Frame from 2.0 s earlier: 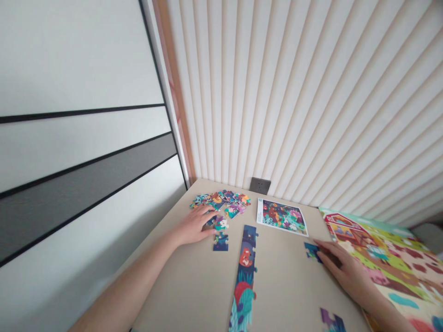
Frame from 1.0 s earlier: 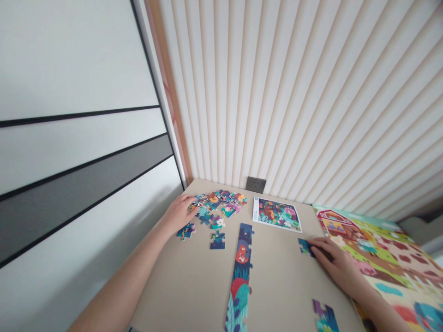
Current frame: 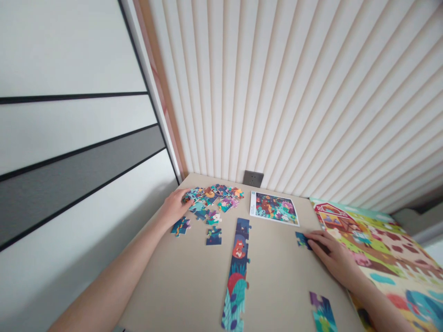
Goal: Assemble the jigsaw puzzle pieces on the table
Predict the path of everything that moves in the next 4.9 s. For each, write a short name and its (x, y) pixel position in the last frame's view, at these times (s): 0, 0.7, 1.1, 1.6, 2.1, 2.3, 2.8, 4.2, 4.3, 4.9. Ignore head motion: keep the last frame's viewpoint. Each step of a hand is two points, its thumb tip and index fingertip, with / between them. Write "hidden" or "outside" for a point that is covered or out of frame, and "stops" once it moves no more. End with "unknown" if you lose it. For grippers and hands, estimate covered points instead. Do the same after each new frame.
left hand: (193, 200)/(192, 190) (194, 204)/(194, 193) (192, 203)/(192, 194) (214, 208)/(218, 196) (218, 216)/(222, 215) (218, 218)/(223, 209) (218, 218)/(223, 212) (226, 197)/(230, 188) (228, 195)/(234, 187) (229, 199)/(233, 190)

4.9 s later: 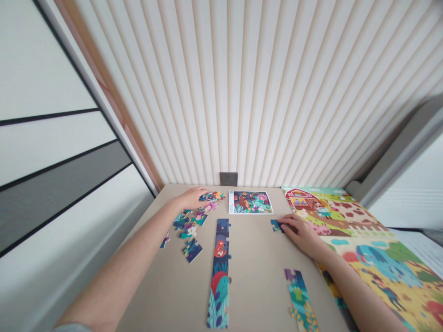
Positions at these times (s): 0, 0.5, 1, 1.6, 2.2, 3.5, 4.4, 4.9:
pink-purple puzzle piece: (210, 207) (210, 207) (210, 207) (210, 207) (210, 207) (210, 207) (210, 207) (210, 221)
peach and teal puzzle piece: hidden (197, 197) (178, 205) (242, 266) (240, 263) hidden hidden hidden
left hand: (208, 203)/(211, 193) (202, 204)/(203, 195) (188, 207)/(184, 199) (238, 283)/(237, 259) (233, 268)/(236, 253) (205, 224)/(207, 217) (207, 221)/(212, 215) (206, 223)/(205, 228)
right hand: (284, 226)/(277, 223) (284, 226)/(278, 224) (284, 226)/(277, 223) (261, 265)/(251, 252) (255, 263)/(250, 267) (263, 249)/(257, 249) stops

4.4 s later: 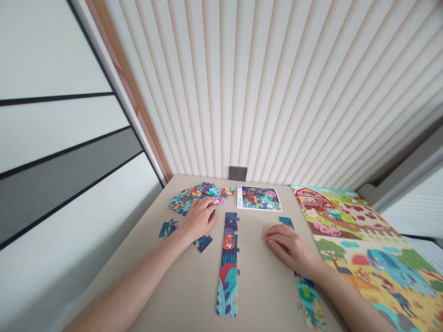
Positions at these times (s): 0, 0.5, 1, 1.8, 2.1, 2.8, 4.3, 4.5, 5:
pink-purple puzzle piece: (219, 200) (218, 213) (218, 213) (244, 248) (250, 252) (243, 255) (272, 231) stops
left hand: (216, 213)/(220, 207) (215, 215)/(213, 219) (215, 215)/(218, 210) (249, 262)/(247, 244) (251, 270)/(252, 258) (246, 247)/(249, 242) (268, 235)/(269, 225) stops
right hand: (272, 244)/(266, 243) (272, 243)/(266, 243) (273, 244)/(266, 243) (261, 273)/(255, 238) (258, 279)/(251, 245) (254, 267)/(247, 262) (295, 230)/(288, 220) stops

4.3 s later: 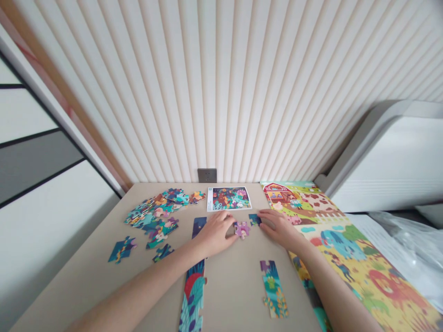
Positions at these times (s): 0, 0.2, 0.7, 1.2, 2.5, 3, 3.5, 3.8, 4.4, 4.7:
blue puzzle piece with orange pattern: (123, 249) (123, 249) (123, 249) (123, 249) (123, 249) (123, 249) (121, 249) (120, 249) (118, 249) (122, 235)
left hand: (237, 235)/(238, 224) (236, 235)/(238, 224) (236, 235)/(239, 225) (236, 236)/(244, 232) (241, 243)/(249, 236) (202, 236)/(206, 233) (151, 251)/(155, 231) (147, 248)/(152, 230) (126, 254)/(128, 244) (132, 233)/(133, 226)

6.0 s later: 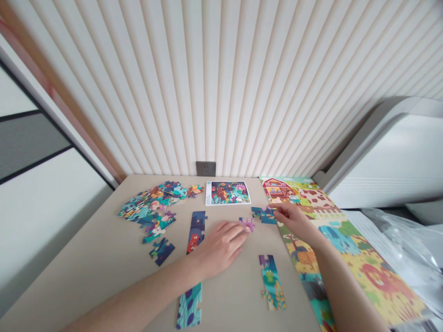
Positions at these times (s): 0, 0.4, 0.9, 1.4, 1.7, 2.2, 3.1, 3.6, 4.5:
blue puzzle piece with orange pattern: (267, 216) (262, 222) (261, 224) stops
left hand: (241, 248)/(253, 236) (243, 250)/(249, 233) (242, 249)/(249, 234) (239, 247)/(246, 237) stops
right hand: (272, 213)/(267, 209) (268, 219)/(262, 216) (266, 221)/(263, 219) (266, 222)/(263, 221) (265, 221)/(263, 221) (263, 223)/(261, 220) stops

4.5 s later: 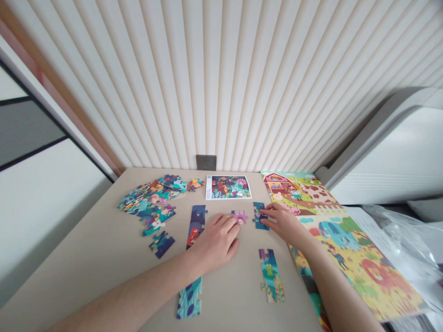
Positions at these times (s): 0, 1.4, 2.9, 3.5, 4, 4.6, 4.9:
right hand: (263, 219)/(259, 213) (263, 219)/(258, 214) (266, 216)/(260, 208) (262, 213)/(261, 214) (263, 212)/(262, 214) (267, 229)/(261, 214) (266, 227)/(261, 215)

